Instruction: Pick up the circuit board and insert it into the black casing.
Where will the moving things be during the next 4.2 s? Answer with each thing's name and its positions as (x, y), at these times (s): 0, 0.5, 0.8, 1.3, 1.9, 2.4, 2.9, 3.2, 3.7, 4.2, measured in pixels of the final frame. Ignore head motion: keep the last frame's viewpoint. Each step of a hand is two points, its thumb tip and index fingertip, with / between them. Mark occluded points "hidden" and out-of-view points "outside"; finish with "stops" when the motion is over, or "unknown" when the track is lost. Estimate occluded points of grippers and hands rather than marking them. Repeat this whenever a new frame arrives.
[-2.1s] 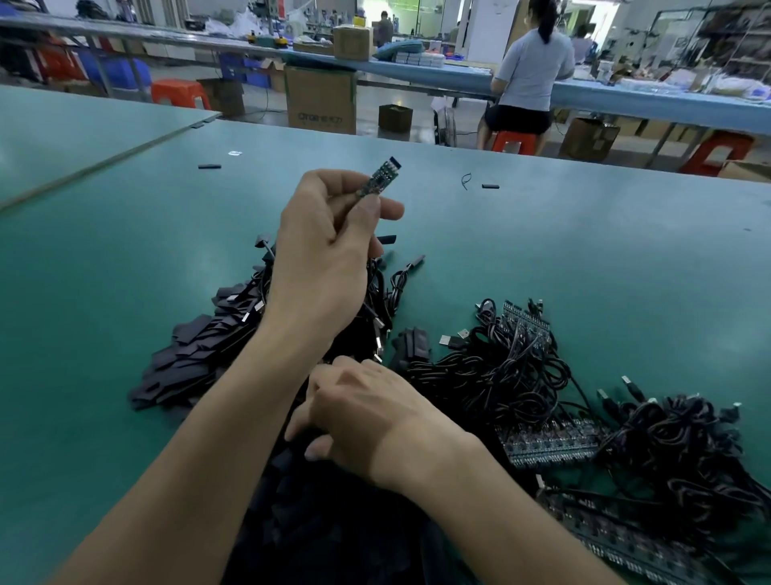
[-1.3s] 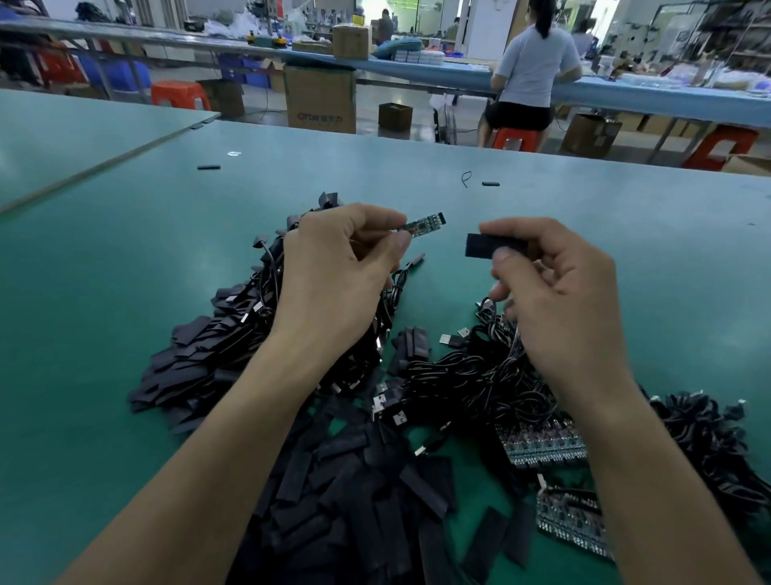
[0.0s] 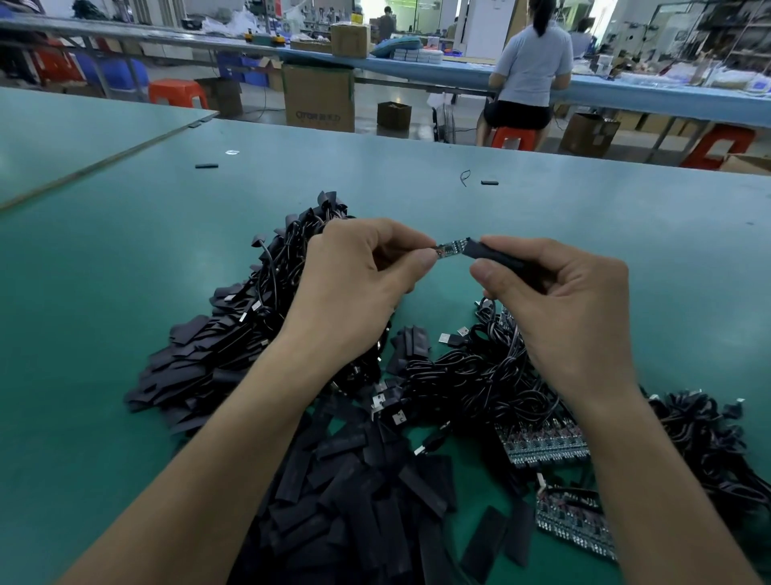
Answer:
small circuit board with black cable: (451, 248) (453, 260) (449, 282) (450, 276) (451, 267) (449, 260) (485, 248) (334, 165) hidden hidden
flat black casing sleeve: (499, 257) (502, 262) (483, 285) (482, 279) (476, 253) (472, 242) (522, 230) (331, 145) hidden hidden
panel of joined circuit boards with cables: (522, 316) (522, 316) (522, 316) (522, 316) (522, 316) (522, 316) (522, 316) (522, 316) (524, 314) (490, 272)
left hand: (429, 252)/(435, 248) (431, 266)/(441, 259) (442, 282)/(449, 272) (446, 274)/(436, 285) (443, 275)/(449, 286) (447, 267)/(457, 275) (449, 310)/(447, 315) (351, 196)/(351, 195) (345, 228)/(327, 188) (457, 278)/(440, 280)
right hand: (470, 262)/(483, 232) (470, 271)/(481, 235) (456, 299)/(456, 261) (463, 286)/(465, 262) (474, 256)/(498, 217) (467, 252)/(489, 205) (530, 225)/(554, 210) (529, 276)/(519, 252) (510, 315)/(516, 294) (466, 269)/(484, 228)

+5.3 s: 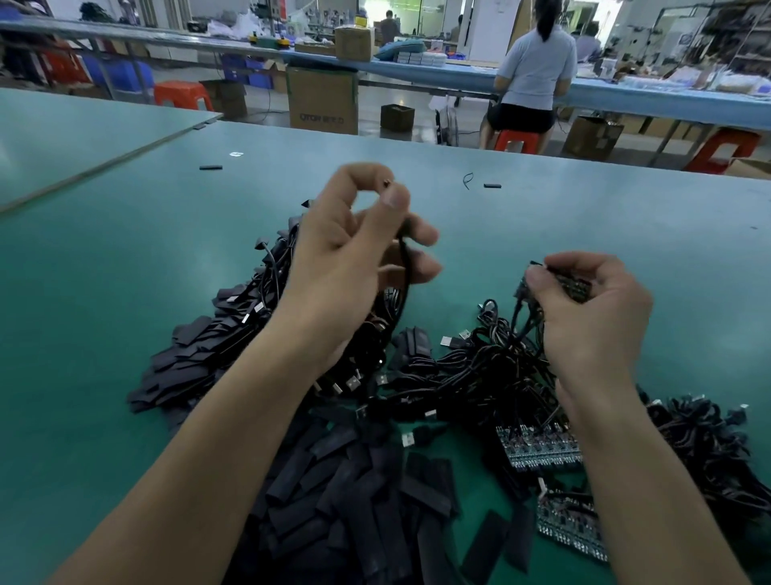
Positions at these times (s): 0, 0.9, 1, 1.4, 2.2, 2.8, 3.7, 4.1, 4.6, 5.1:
small circuit board with black cable: (388, 188) (400, 202) (396, 196) (427, 235) (455, 256) (456, 268) (456, 278) (452, 279) (462, 268) (462, 267)
flat black casing sleeve: hidden hidden hidden (499, 252) (505, 259) (501, 269) (494, 280) (490, 280) (500, 270) (499, 270)
panel of joined circuit boards with cables: (559, 283) (528, 318) (528, 318) hidden hidden hidden hidden hidden hidden hidden
left hand: (405, 193)/(404, 201) (392, 210)/(388, 185) (394, 210)/(385, 198) (424, 253)/(418, 234) (444, 271)/(443, 259) (442, 283)/(443, 272) (437, 269)/(439, 293) (434, 269)/(432, 291) (443, 266)/(439, 276) (444, 272)/(447, 289)
right hand: (532, 266)/(548, 257) (324, 433)/(312, 415) (331, 422)/(327, 418) (488, 252)/(491, 233) (480, 256)/(492, 238) (477, 272)/(487, 236) (479, 280)/(481, 262) (473, 283)/(474, 256) (479, 267)/(485, 251) (482, 270)/(488, 247)

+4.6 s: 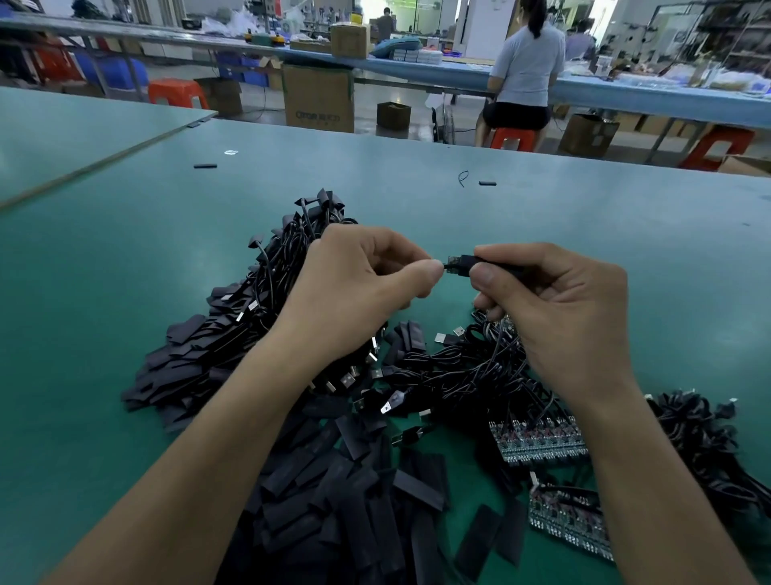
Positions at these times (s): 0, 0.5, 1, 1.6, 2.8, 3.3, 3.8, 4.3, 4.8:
flat black casing sleeve: (492, 268) (490, 267) (493, 276) (488, 276) (472, 243) (480, 245) stops
left hand: (436, 263)/(432, 273) (437, 270)/(440, 287) (436, 267)/(447, 279) (438, 272)/(447, 286) (438, 267)/(451, 279) (444, 266)/(459, 286) (449, 272)/(461, 283) (445, 275)/(451, 278) (448, 275)/(454, 282)
right hand: (471, 265)/(477, 249) (473, 268)/(479, 244) (457, 282)/(470, 249) (457, 282)/(468, 259) (495, 241)/(505, 200) (498, 243)/(509, 210) (494, 239)/(515, 205) (492, 240)/(507, 225) (478, 242)/(505, 223)

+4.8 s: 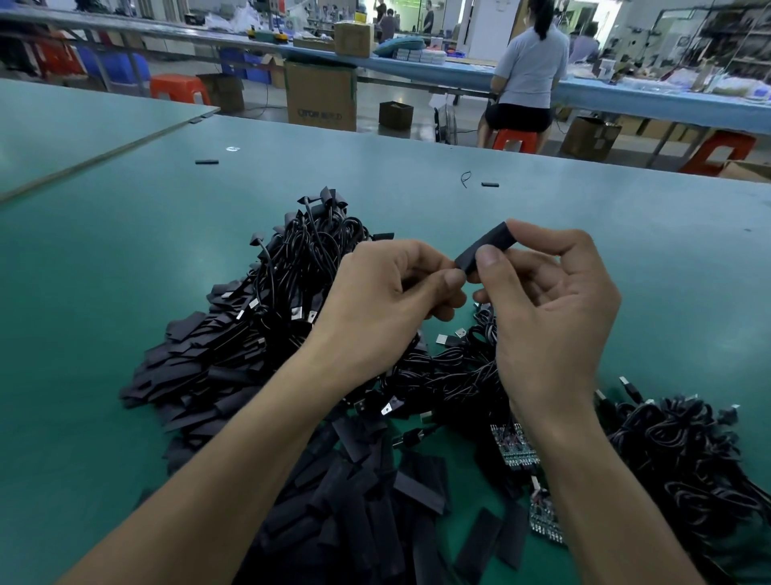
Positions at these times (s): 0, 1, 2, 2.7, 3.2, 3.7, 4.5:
small circuit board with black cable: (459, 267) (341, 181) hidden hidden hidden hidden hidden
flat black casing sleeve: (484, 248) (343, 166) hidden hidden hidden hidden hidden
small circuit board with black cable: hidden hidden (472, 285) (463, 276) (372, 148) (376, 183) (435, 252)
panel of joined circuit boards with cables: hidden (526, 317) (502, 283) (494, 274) (502, 316) stops
left hand: (453, 277)/(459, 284) (348, 197)/(313, 173) (446, 263)/(437, 249) (466, 279)/(463, 288) (363, 156)/(376, 158) (353, 193)/(366, 141) (422, 256)/(420, 244)
right hand: (484, 244)/(512, 224) (550, 277)/(540, 252) (475, 282)/(486, 270) (479, 282)/(459, 270) (481, 300)/(490, 268) (358, 486)/(349, 463) (507, 269)/(474, 249)

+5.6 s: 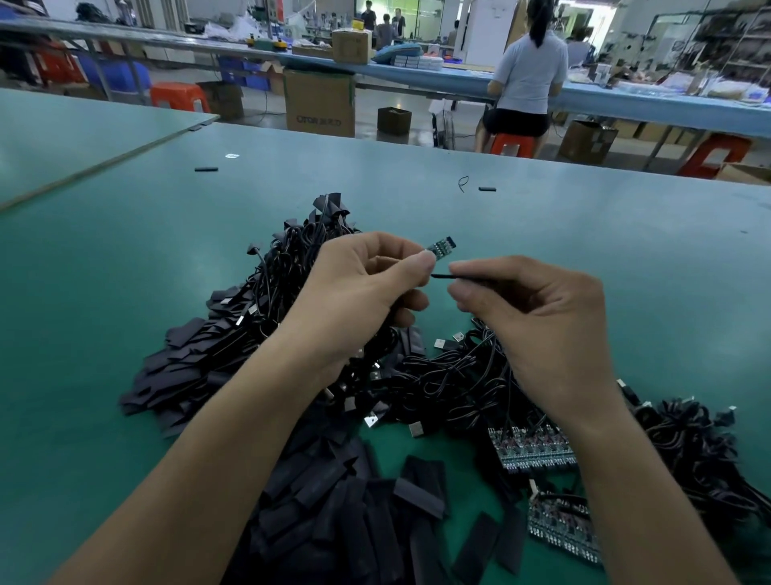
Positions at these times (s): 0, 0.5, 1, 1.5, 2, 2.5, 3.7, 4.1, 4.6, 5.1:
small circuit board with black cable: (441, 248) (433, 246) (443, 249) (446, 250) (450, 244) (442, 238) (424, 229) (445, 258) (460, 265) (456, 264)
flat black casing sleeve: (467, 277) (460, 289) (496, 274) (492, 274) (486, 278) (484, 279) (432, 347) stops
flat black casing sleeve: hidden hidden hidden hidden hidden hidden (472, 268) (500, 262) (507, 266) (504, 267)
left hand: (426, 260)/(425, 268) (431, 269)/(420, 263) (429, 263)/(428, 263) (436, 262)/(432, 264) (439, 260)/(434, 263) (433, 252)/(429, 257) (415, 249)/(410, 233) (431, 278)/(429, 260) (443, 284)/(442, 269) (443, 279)/(440, 271)
right hand: (447, 282)/(450, 261) (430, 304)/(447, 251) (462, 277)/(481, 254) (463, 283)/(476, 252) (459, 288)/(473, 257) (456, 288)/(472, 259) (465, 274)/(469, 259) (475, 265)/(490, 245) (486, 263)/(495, 254) (483, 267)/(494, 252)

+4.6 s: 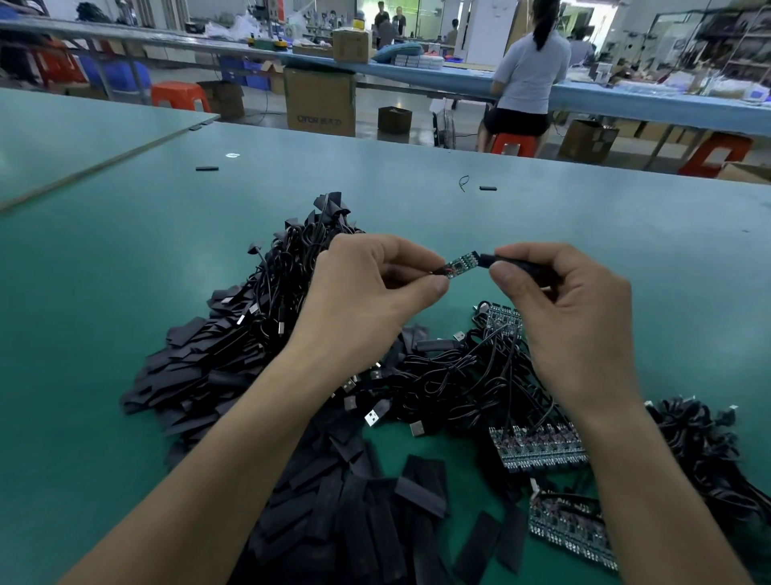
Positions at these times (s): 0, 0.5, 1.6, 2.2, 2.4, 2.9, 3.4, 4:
small circuit board with black cable: (461, 264) (457, 262) (443, 297) (450, 282) (448, 287) (451, 290) (450, 286) (443, 277)
flat black casing sleeve: (508, 264) (505, 266) (481, 296) (483, 286) (482, 289) (484, 293) (476, 273) (465, 261)
left hand: (444, 283)/(444, 267) (444, 278)/(441, 270) (441, 304)/(428, 280) (448, 284)/(438, 296) (445, 290)/(437, 301) (438, 295)/(443, 303) (445, 293)/(449, 310) (442, 283)/(447, 296)
right hand: (487, 262)/(496, 253) (485, 266)/(496, 250) (457, 301)/(459, 278) (467, 282)/(472, 270) (456, 290)/(463, 267) (460, 292)/(466, 272) (465, 273)/(498, 241) (456, 262)/(482, 229)

